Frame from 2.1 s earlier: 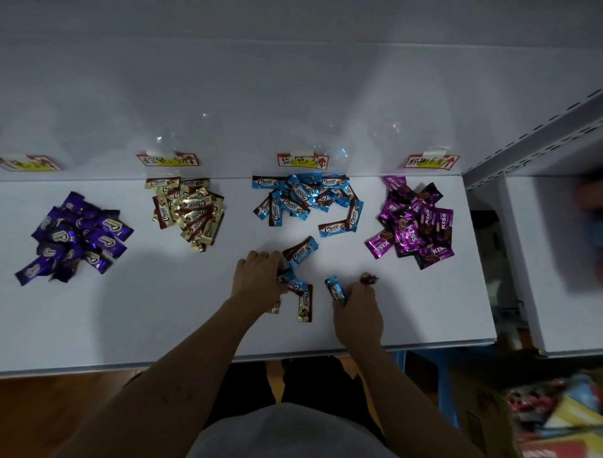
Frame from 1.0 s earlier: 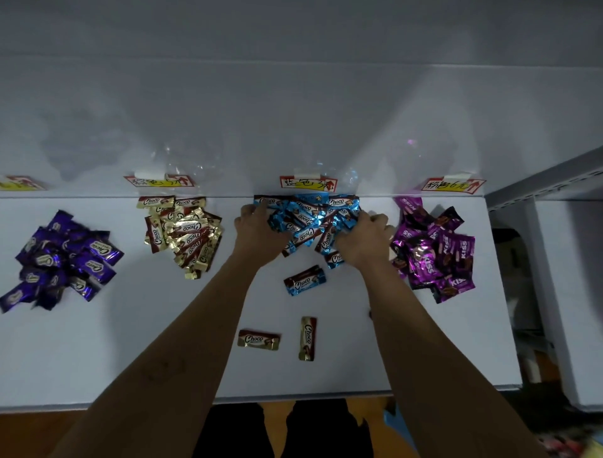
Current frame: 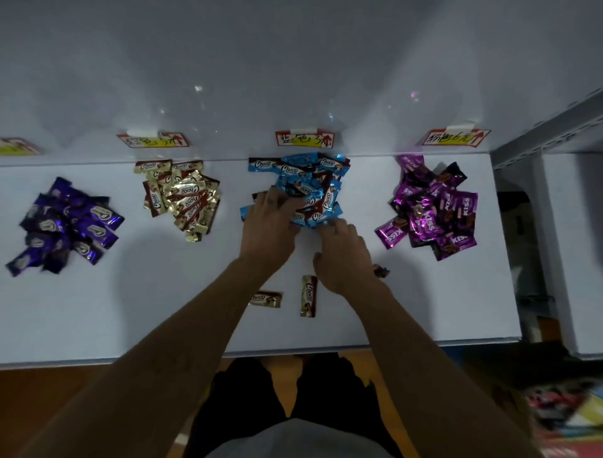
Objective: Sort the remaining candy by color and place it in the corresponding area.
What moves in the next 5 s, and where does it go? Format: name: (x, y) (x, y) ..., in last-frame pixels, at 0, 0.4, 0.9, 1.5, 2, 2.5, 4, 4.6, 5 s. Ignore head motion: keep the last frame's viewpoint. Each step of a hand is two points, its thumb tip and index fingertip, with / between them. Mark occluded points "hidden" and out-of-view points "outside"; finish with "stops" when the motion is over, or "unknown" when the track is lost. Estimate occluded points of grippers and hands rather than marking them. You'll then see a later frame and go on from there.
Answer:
gold candy bar: (267, 299) (266, 298) (243, 311) (127, 208) hidden hidden hidden hidden hidden
gold candy bar: (309, 296) (301, 291) (289, 294) (192, 209) hidden hidden hidden hidden hidden
round maroon foil candy: (381, 271) (381, 271) (381, 271) (381, 271) (381, 271) (371, 272) (144, 284) outside outside
left hand: (295, 230)/(298, 202) (262, 301)/(258, 276) (243, 304)/(246, 303) (143, 214)/(140, 203) (203, 233)/(200, 212) (337, 291)/(339, 274) (112, 350)/(98, 312) outside outside
right hand: (319, 247)/(321, 220) (298, 315)/(305, 292) (288, 290)/(298, 301) (191, 209)/(187, 212) (234, 231)/(254, 199) (365, 283)/(381, 262) (105, 304)/(104, 293) outside outside

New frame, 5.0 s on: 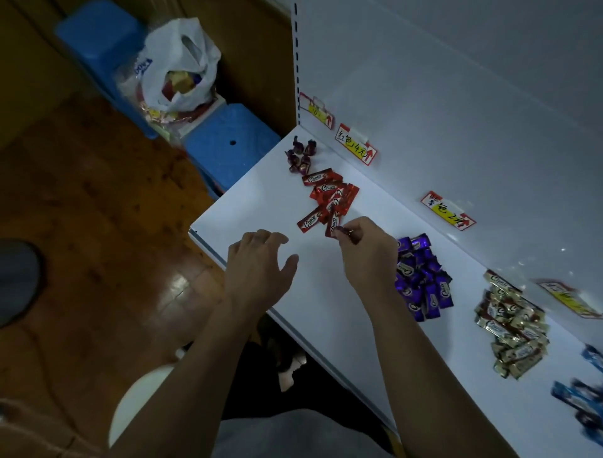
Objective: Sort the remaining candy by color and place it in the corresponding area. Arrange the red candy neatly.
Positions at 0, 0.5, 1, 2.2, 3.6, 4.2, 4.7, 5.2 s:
round maroon foil candy: (344, 231) (311, 165) (298, 148) hidden hidden hidden hidden hidden
left hand: (298, 253)/(286, 234) (279, 216)/(274, 193) (278, 221)/(275, 184) outside/(526, 446) (319, 266)/(320, 241) (287, 229)/(292, 212) (280, 239)/(286, 229) (281, 236)/(296, 226)
right hand: (338, 233)/(343, 231) (326, 179)/(327, 176) (317, 166)/(325, 153) outside (350, 281)/(373, 268) (293, 235)/(312, 226) (284, 243)/(300, 232) (286, 242)/(297, 236)

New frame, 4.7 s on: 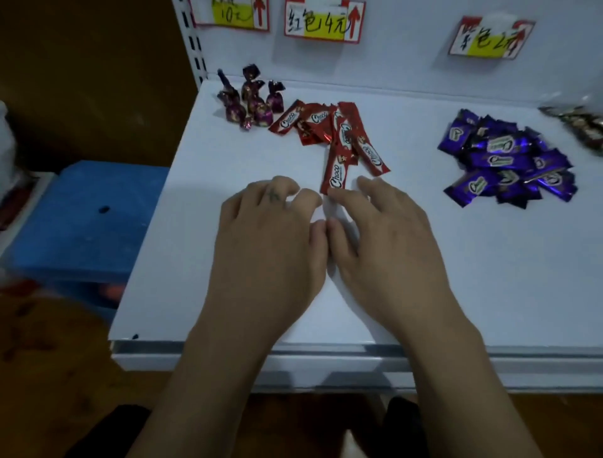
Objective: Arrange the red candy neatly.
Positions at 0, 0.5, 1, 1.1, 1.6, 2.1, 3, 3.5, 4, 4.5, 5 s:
cluster of round maroon candies: (250, 100) (250, 100) (250, 100) (250, 100) (255, 79) (268, 88) (251, 89) (245, 94) (245, 90) (242, 84) (241, 82)
left hand: (318, 222)/(307, 205) (320, 210)/(324, 183) (295, 193)/(274, 155) (269, 164)/(245, 123) (274, 98)/(247, 52) (279, 84)/(267, 71) (231, 55)/(230, 54) (226, 67)/(222, 59) (224, 68)/(217, 54) (230, 77)/(223, 63) (225, 78)/(226, 59)
right hand: (338, 215)/(334, 194) (336, 213)/(337, 200) (313, 200)/(319, 156) (305, 179)/(311, 140) (271, 116)/(269, 81) (292, 114)/(283, 89) (271, 75)/(251, 61) (267, 84)/(231, 63) (282, 64)/(273, 46) (261, 73)/(265, 58) (252, 75)/(248, 63)

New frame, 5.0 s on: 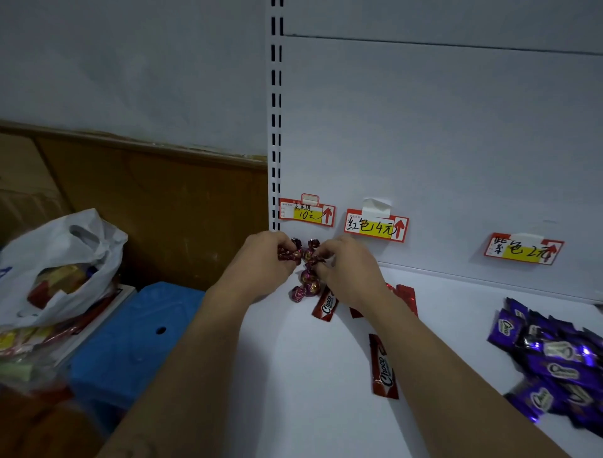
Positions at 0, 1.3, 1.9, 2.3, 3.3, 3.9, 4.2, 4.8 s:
left hand: (294, 261)/(297, 248) (308, 285)/(300, 275) (290, 281)/(285, 271) (293, 274)/(294, 257) (299, 274)/(291, 248) (298, 276)/(300, 245) (301, 279)/(296, 243) (358, 275)/(353, 254)
right hand: (315, 261)/(313, 251) (333, 275)/(322, 271) (301, 278)/(316, 266) (301, 274)/(313, 262) (301, 276)/(314, 258) (309, 269)/(318, 236) (307, 272)/(318, 237) (379, 279)/(380, 257)

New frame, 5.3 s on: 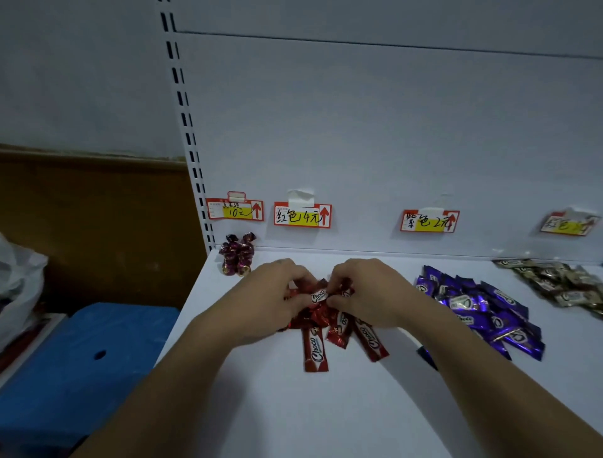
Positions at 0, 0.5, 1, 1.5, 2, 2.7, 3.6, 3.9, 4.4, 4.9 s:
red Choco bar: hidden hidden (307, 295) (302, 271) (308, 262) (302, 258) stops
red Choco bar: (319, 296) (321, 297) (321, 281) (333, 263) (329, 263) (332, 258) stops
red Choco bar: hidden hidden hidden hidden hidden hidden hidden (312, 300) (313, 284) (305, 287)
left hand: (313, 289)/(322, 277) (318, 287)/(317, 284) (313, 279)/(313, 282) (296, 265)/(296, 265) (309, 273)/(310, 253) (310, 272)/(300, 250) (336, 314)/(318, 290) (328, 308)/(319, 293) (302, 279)/(302, 279) (297, 286)/(299, 254)
right hand: (324, 294)/(324, 284) (322, 290)/(321, 278) (333, 274)/(331, 273) (347, 254)/(345, 252) (322, 278)/(325, 266) (319, 273)/(325, 256) (347, 311)/(346, 288) (344, 315)/(338, 288) (333, 295)/(328, 278) (331, 300)/(324, 285)

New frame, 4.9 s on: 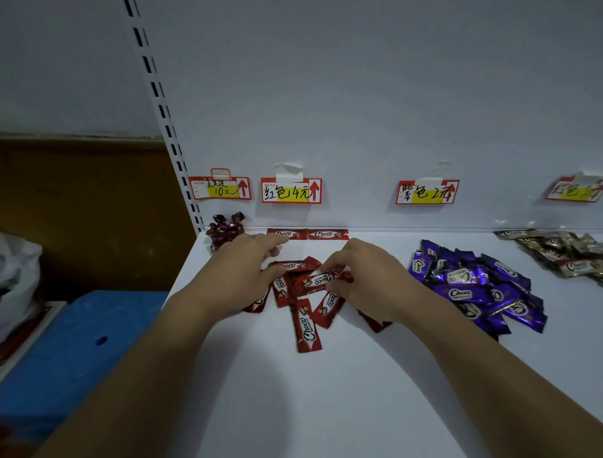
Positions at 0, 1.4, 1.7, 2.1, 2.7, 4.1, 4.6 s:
red Choco bar: (296, 265) (285, 250) (284, 252) (292, 251) (293, 246) stops
red Choco bar: (318, 280) (338, 251) (333, 262) (327, 261) (319, 245) (326, 245) (326, 245)
red Choco bar: (329, 307) (329, 307) (329, 307) (329, 307) (329, 307) (335, 261) (329, 269)
left hand: (286, 264)/(289, 232) (280, 236)/(276, 231) (284, 250)/(279, 225) (292, 255)/(291, 238) (282, 257)/(292, 235) (289, 248)/(293, 250) (288, 247)/(291, 235)
right hand: (322, 278)/(316, 262) (342, 236)/(330, 238) (347, 250)/(333, 233) (342, 256)/(324, 245) (330, 257)/(318, 231) (347, 257)/(340, 256) (337, 251)/(326, 238)

